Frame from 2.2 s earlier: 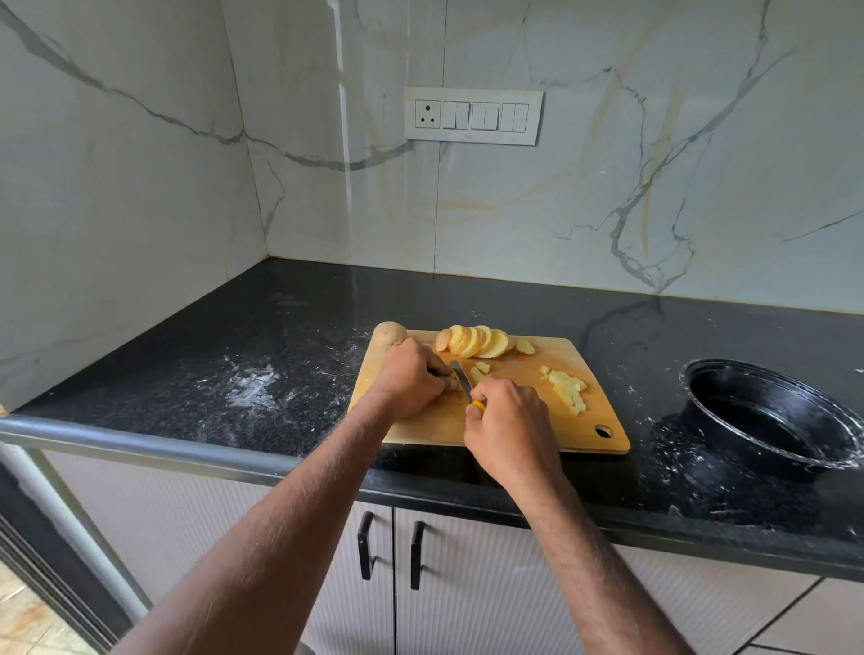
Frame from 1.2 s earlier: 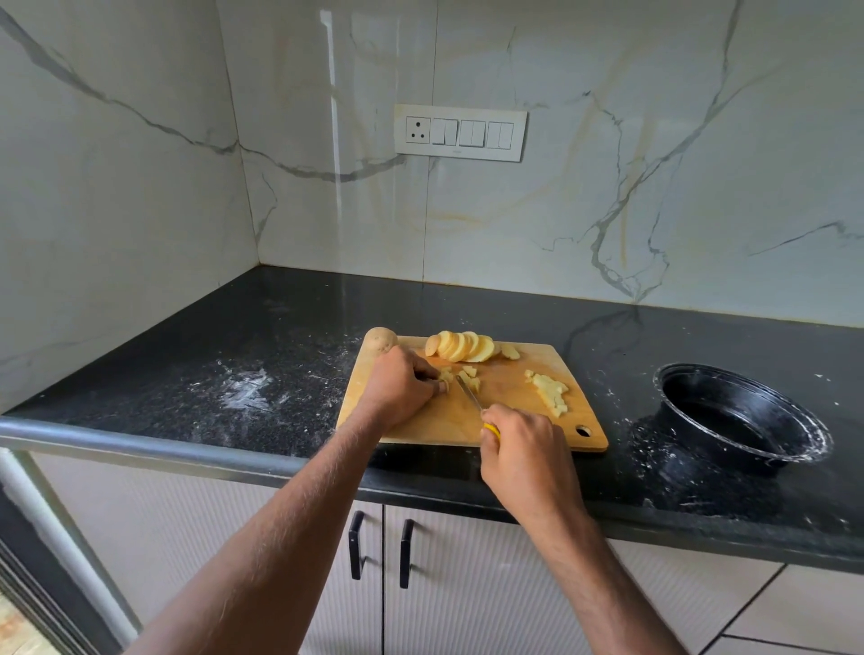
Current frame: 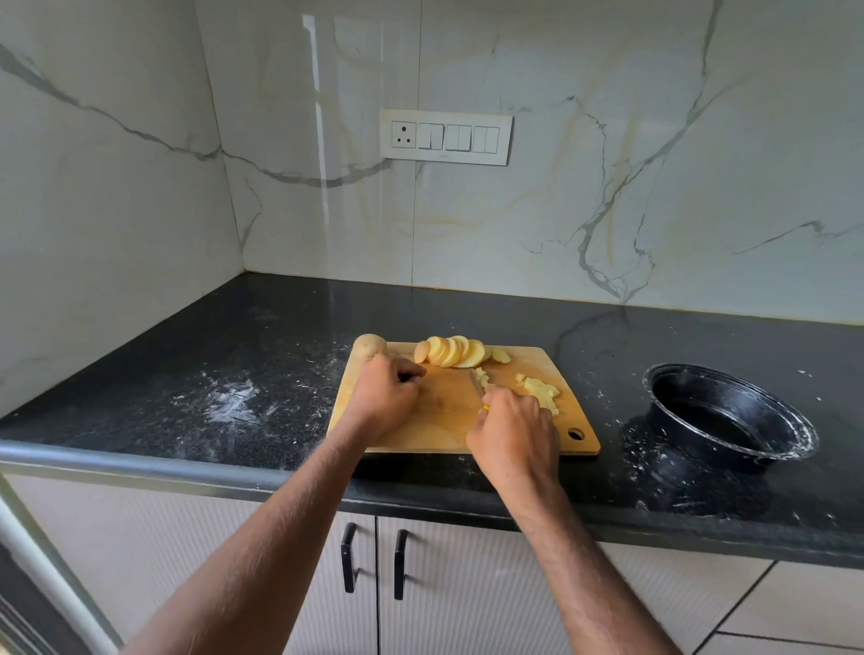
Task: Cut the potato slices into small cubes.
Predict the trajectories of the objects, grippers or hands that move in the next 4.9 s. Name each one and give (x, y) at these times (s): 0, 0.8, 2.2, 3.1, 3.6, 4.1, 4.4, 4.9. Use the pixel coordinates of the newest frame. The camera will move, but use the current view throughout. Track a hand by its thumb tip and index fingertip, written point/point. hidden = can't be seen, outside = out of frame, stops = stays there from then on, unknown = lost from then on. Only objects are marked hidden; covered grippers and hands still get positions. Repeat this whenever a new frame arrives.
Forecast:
small knife with yellow handle: (482, 396) (523, 385) (537, 372) (490, 389) (476, 400) (476, 401) (474, 403) (469, 403)
chopped potato slice pieces: (482, 378) (523, 373) hidden hidden hidden hidden hidden hidden
small potato slice: (501, 355) (501, 355) (508, 338) (452, 392) stops
left hand: (411, 375)/(422, 366) (414, 379)/(425, 370) (501, 333)/(505, 333) (445, 394)/(453, 383) (452, 390)/(447, 381) stops
right hand: (485, 409)/(486, 403) (526, 392)/(525, 388) (534, 386)/(537, 387) (495, 397)/(497, 391) (480, 406)/(482, 407) (475, 410)/(479, 395) (471, 404)/(476, 399) (468, 407)/(469, 398)

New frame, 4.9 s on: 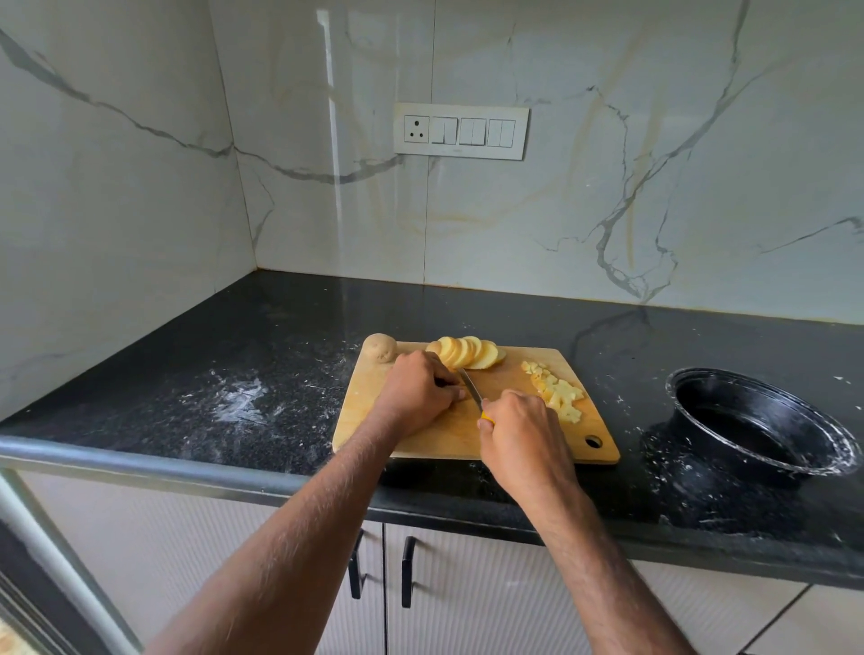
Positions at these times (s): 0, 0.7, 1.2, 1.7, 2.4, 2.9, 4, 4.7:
small knife with yellow handle: (481, 406) (499, 430) (491, 416) (474, 409) (501, 422) (475, 413) (516, 395) (509, 405)
left hand: (461, 388)/(459, 378) (464, 388)/(457, 376) (457, 390)/(455, 379) (459, 390)/(458, 385) (452, 390)/(452, 382) (448, 391)/(450, 389) (479, 385)/(451, 393) (481, 396)/(472, 386)
right hand: (480, 411)/(480, 402) (500, 435)/(498, 425) (488, 417)/(491, 401) (477, 411)/(476, 409) (501, 431)/(505, 416) (473, 418)/(477, 399) (514, 406)/(517, 388) (505, 412)/(510, 391)

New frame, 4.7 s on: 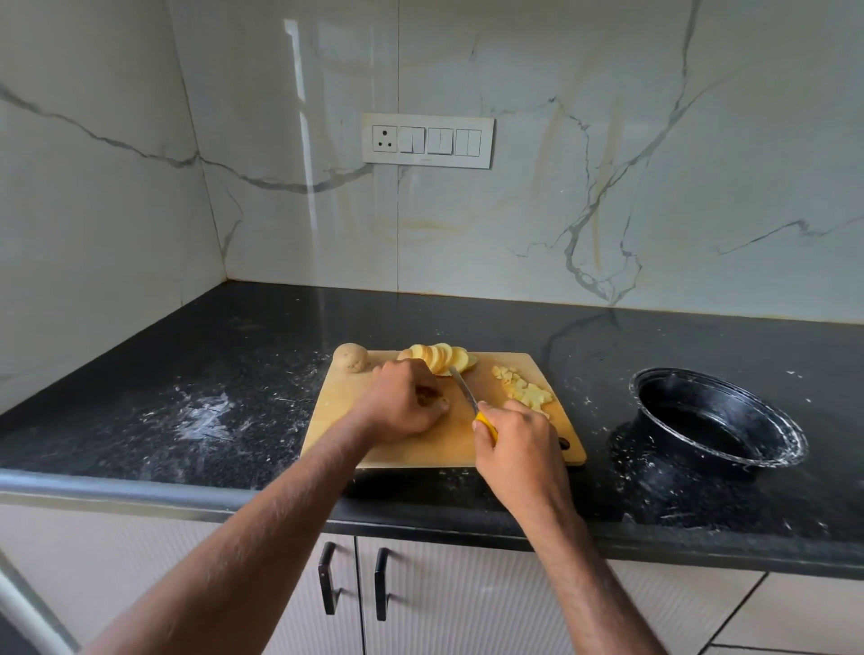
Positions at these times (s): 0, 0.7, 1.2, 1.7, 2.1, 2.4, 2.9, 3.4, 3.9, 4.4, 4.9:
small knife with yellow handle: (478, 411) (464, 426) (456, 423) (457, 428) (457, 426) (453, 424) (450, 419) (484, 435) (469, 423) (508, 398) (483, 385)
small potato slice: (440, 402) (437, 409) (440, 409) (438, 408) (440, 408) (439, 409) (440, 410) (444, 407) (460, 404) (505, 380) hidden
left hand: (450, 403)/(442, 393) (437, 404)/(430, 392) (441, 409)/(432, 393) (439, 406)/(434, 393) (439, 408)/(434, 398) (441, 411)/(435, 402) (440, 409)/(436, 400) (433, 398)/(430, 393) (415, 386)/(425, 388) (416, 389)/(427, 389) (406, 377)/(399, 353)
right hand: (474, 418)/(478, 396) (461, 429)/(464, 413) (453, 426)/(459, 405) (456, 432)/(460, 412) (456, 430)/(454, 419) (455, 431)/(454, 423) (449, 430)/(447, 419) (483, 447)/(484, 427) (471, 428)/(469, 412) (513, 403)/(513, 393) (484, 396)/(488, 382)

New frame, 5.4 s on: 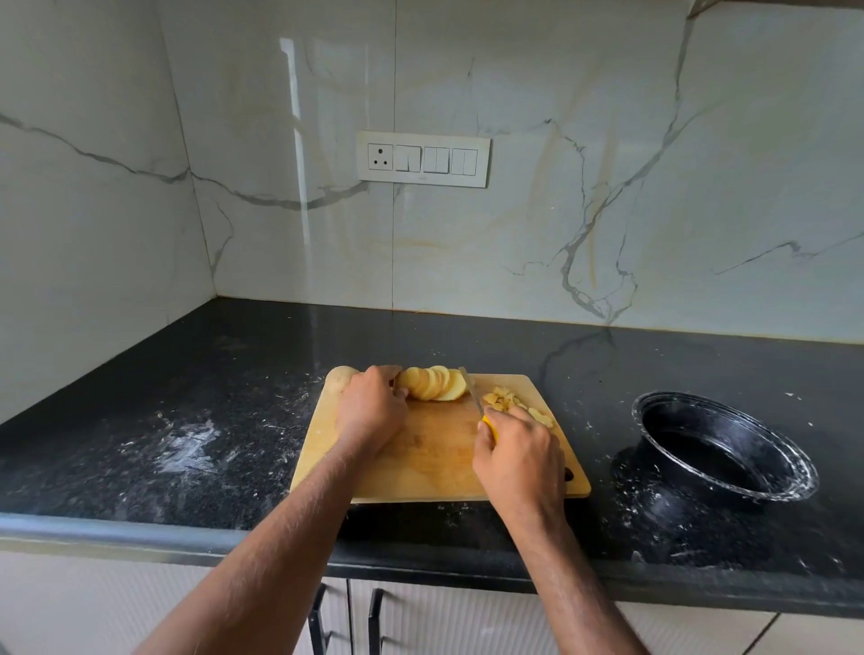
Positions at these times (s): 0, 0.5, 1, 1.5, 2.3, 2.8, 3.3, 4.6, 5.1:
small knife with yellow handle: (482, 412) (479, 419) (471, 432) (456, 451) (453, 451) (449, 443) (463, 450) (477, 474) (462, 449)
potato end slice with skin: (402, 381) (427, 419) (435, 431) stops
left hand: (401, 385)/(397, 361) (435, 418)/(429, 401) (442, 432)/(434, 418) (440, 432)/(430, 425) (438, 432)/(430, 426) (438, 431)/(431, 425) (439, 433)/(434, 415) (441, 428)/(434, 410) (437, 432)/(431, 421)
right hand: (482, 427)/(486, 416) (480, 429)/(483, 413) (470, 443)/(472, 423) (453, 458)/(454, 431) (454, 457)/(457, 427) (453, 451)/(451, 436) (463, 456)/(467, 429) (482, 482)/(477, 461) (459, 456)/(462, 427)

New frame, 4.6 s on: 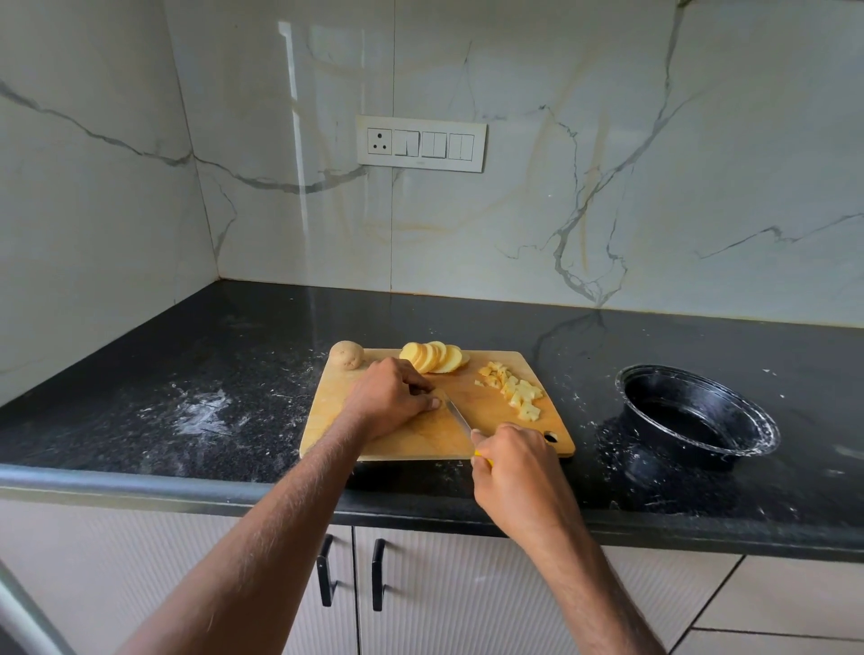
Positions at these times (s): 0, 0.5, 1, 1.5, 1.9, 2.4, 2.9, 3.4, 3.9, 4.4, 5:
small knife with yellow handle: (471, 434) (457, 412) (444, 407) (447, 405) (447, 405) (444, 406) (481, 433) (486, 401) (474, 413) (461, 413) (449, 400)
left hand: (439, 396)/(432, 380) (434, 400)/(429, 390) (434, 400)/(428, 398) (435, 399)/(428, 387) (435, 398)/(428, 385) (435, 399)/(429, 386) (435, 395)/(428, 387) (447, 394)/(433, 397) (450, 407)/(437, 393) (445, 395)/(437, 383) (441, 396)/(438, 386)
right hand: (476, 439)/(471, 422) (455, 417)/(458, 392) (446, 415)/(446, 396) (446, 413)/(447, 394) (449, 415)/(449, 406) (448, 423)/(443, 421) (484, 440)/(481, 423) (484, 408)/(488, 388) (477, 422)/(476, 396) (462, 423)/(463, 395) (451, 416)/(450, 415)

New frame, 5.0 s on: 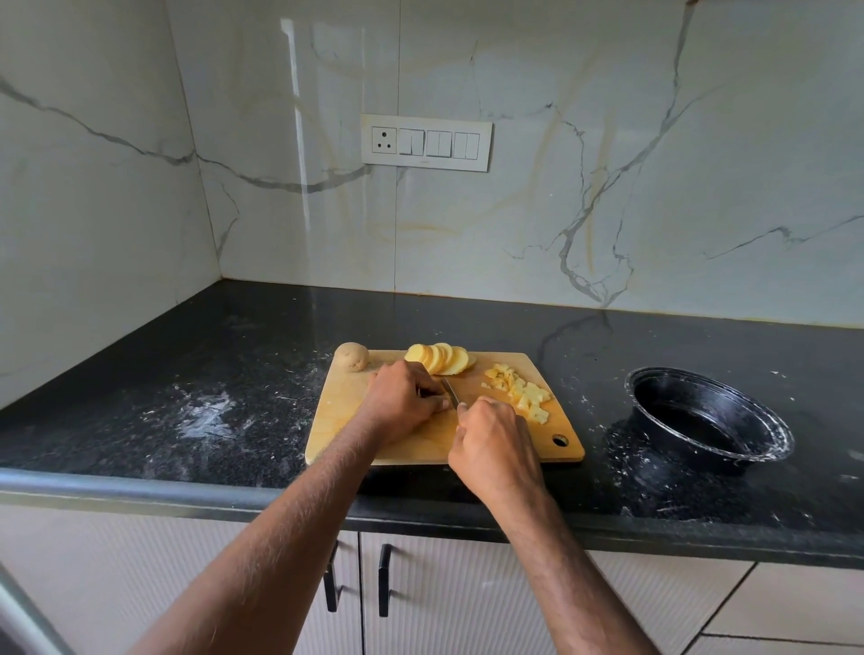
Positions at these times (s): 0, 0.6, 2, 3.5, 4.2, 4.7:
small knife with yellow handle: (456, 404) (470, 426) (453, 414) (452, 421) (466, 439) (450, 434)
left hand: (448, 399)/(445, 389) (447, 397)/(442, 386) (439, 398)/(437, 393) (431, 397)/(435, 392) (435, 396)/(435, 390) (418, 376)/(422, 379)
right hand: (459, 420)/(458, 419) (473, 435)/(470, 436) (460, 428)/(454, 428) (454, 428)/(452, 416) (468, 442)/(473, 445) (454, 440)/(449, 412)

